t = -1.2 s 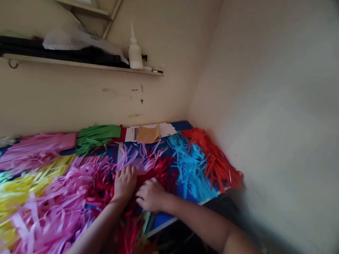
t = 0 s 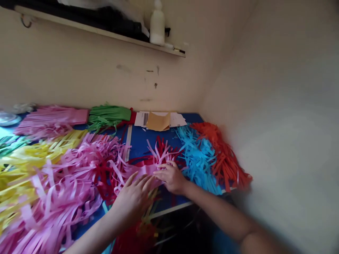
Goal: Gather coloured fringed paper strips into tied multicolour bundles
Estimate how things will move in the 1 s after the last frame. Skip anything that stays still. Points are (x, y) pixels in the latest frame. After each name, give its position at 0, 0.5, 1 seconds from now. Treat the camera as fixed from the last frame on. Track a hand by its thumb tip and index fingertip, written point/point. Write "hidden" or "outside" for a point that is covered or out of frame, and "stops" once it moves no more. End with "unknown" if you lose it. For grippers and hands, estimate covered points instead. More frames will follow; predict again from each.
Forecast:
left hand: (147, 197)/(153, 183) (138, 183)/(137, 188) (135, 172)/(132, 177)
right hand: (162, 180)/(153, 178) (152, 175)/(154, 178) (151, 170)/(155, 173)

